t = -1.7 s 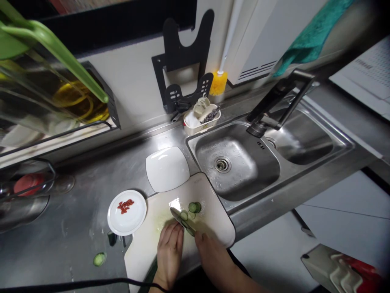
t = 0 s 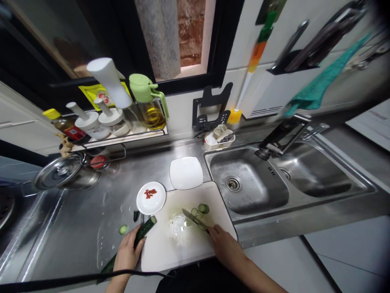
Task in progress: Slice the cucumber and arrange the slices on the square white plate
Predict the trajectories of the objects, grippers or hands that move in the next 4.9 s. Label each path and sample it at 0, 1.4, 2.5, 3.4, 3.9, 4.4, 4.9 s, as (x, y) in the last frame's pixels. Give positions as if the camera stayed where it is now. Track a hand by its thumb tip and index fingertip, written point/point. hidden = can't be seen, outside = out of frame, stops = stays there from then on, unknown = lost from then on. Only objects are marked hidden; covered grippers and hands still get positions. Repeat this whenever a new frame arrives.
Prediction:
kitchen knife: (197, 221) (225, 220) (196, 229) (198, 232) (204, 236) stops
round cucumber slice: hidden hidden (183, 217) (183, 217) (175, 215) (168, 214) (168, 214)
left hand: (142, 237)/(140, 225) (201, 220)/(207, 215) (177, 216)/(180, 218) (177, 216)/(180, 219) (170, 213)/(171, 208) (194, 213)/(199, 210) (184, 217)/(188, 217)
right hand: (218, 238)/(208, 232) (249, 241)/(237, 228) (215, 244)/(205, 241) (217, 249)/(207, 247) (227, 256)/(217, 255) (227, 256)/(217, 252) (228, 256)/(217, 250)

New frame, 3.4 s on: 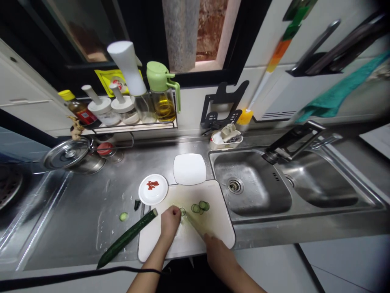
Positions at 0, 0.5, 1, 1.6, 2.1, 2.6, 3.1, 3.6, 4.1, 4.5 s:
kitchen knife: (197, 227) (202, 232) (204, 233) (203, 232) (201, 226) (202, 229) (203, 232) stops
round cucumber slice: (183, 212) (176, 209) (169, 206) (169, 206) (169, 206) (169, 206) (169, 206) hidden hidden hidden
round cucumber slice: (196, 208) (196, 208) (197, 208) (189, 212) (187, 213) (186, 213) (182, 211) (176, 209) (169, 207) (169, 207)
left hand: (178, 210)/(180, 213) (171, 206)/(172, 201) (194, 209)/(200, 206) (184, 211)/(189, 212) (181, 213)/(184, 214) (180, 212)/(184, 213) (177, 211)/(179, 212) (177, 207)/(178, 202) (191, 209)/(194, 208) (188, 210)/(191, 210)
right hand: (215, 246)/(205, 243) (225, 254)/(214, 251) (225, 254)/(214, 249) (226, 253)/(214, 247) (220, 243)/(209, 240) unknown

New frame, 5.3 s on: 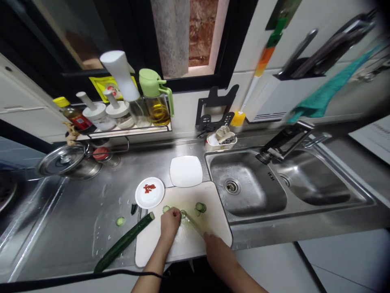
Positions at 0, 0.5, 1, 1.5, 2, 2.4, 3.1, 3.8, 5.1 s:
kitchen knife: (197, 225) (196, 225) (202, 234) (202, 234) (203, 234) (204, 234) (199, 230) (195, 226) (199, 232)
round cucumber slice: (183, 214) (183, 214) (174, 211) (170, 210) (167, 210) (167, 210) (167, 210) (167, 210) hidden
round cucumber slice: hidden hidden hidden hidden (200, 207) (200, 207) (183, 216) (182, 216) hidden
left hand: (177, 214)/(181, 214) (177, 214)/(180, 213) (171, 210)/(172, 212) (180, 207)/(181, 201) (195, 207)/(199, 204) (195, 207)/(199, 207) (177, 215)/(180, 216) (176, 215)/(180, 215) (176, 206)/(177, 201)
right hand: (213, 243)/(205, 238) (210, 242)/(201, 237) (221, 254)/(211, 246) stops

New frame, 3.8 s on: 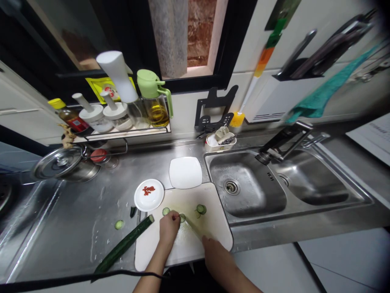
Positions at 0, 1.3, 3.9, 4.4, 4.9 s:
round cucumber slice: (182, 218) hidden (166, 212) hidden hidden
round cucumber slice: hidden hidden (183, 218) (173, 213) (166, 212)
left hand: (176, 217)/(180, 217) (176, 209)/(177, 203) (177, 217)/(180, 219) (170, 213)/(171, 215) (186, 211)/(187, 205)
right hand: (213, 248)/(203, 244) (217, 258)/(209, 250) (209, 249)/(200, 243) (218, 258)/(209, 250) (216, 257)/(209, 252)

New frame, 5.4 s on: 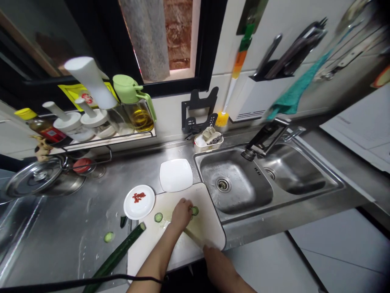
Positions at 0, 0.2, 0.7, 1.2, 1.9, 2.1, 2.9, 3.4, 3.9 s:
kitchen knife: (194, 238) (195, 237) (194, 236) (189, 229) (190, 231) (191, 232) (193, 235) stops
round cucumber slice: (194, 211) (195, 211) (177, 219) (175, 220) (175, 220) (175, 220) (158, 217) stops
left hand: (189, 210)/(193, 208) (189, 210)/(193, 210) (171, 220)/(174, 220) (169, 220)/(172, 221) (169, 220)/(173, 221) (169, 219)/(172, 221) (184, 213)/(186, 209) (190, 210)/(192, 210) (191, 211)/(193, 210)
right hand: (211, 258)/(204, 250) (209, 259)/(203, 249) (214, 256)/(205, 253) (206, 246)/(197, 243) unknown

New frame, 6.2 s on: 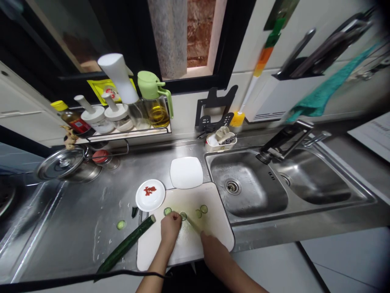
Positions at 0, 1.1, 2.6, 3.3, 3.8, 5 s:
kitchen knife: (195, 226) (199, 232) (202, 234) (197, 227) (197, 227) (210, 228)
round cucumber slice: (183, 216) hidden (168, 212) (168, 212) (168, 212) hidden
round cucumber slice: (204, 209) (204, 209) (186, 217) (185, 216) (185, 216) (168, 211)
left hand: (178, 216)/(181, 219) (170, 210)/(171, 207) (180, 218)/(183, 216) (180, 217)/(182, 218) (180, 217)/(182, 217) (165, 212)/(165, 209)
right hand: (210, 244)/(201, 236) (220, 254)/(209, 243) (222, 255)/(211, 245) (216, 247)/(205, 240) (212, 247)/(203, 239) (230, 248)/(217, 238)

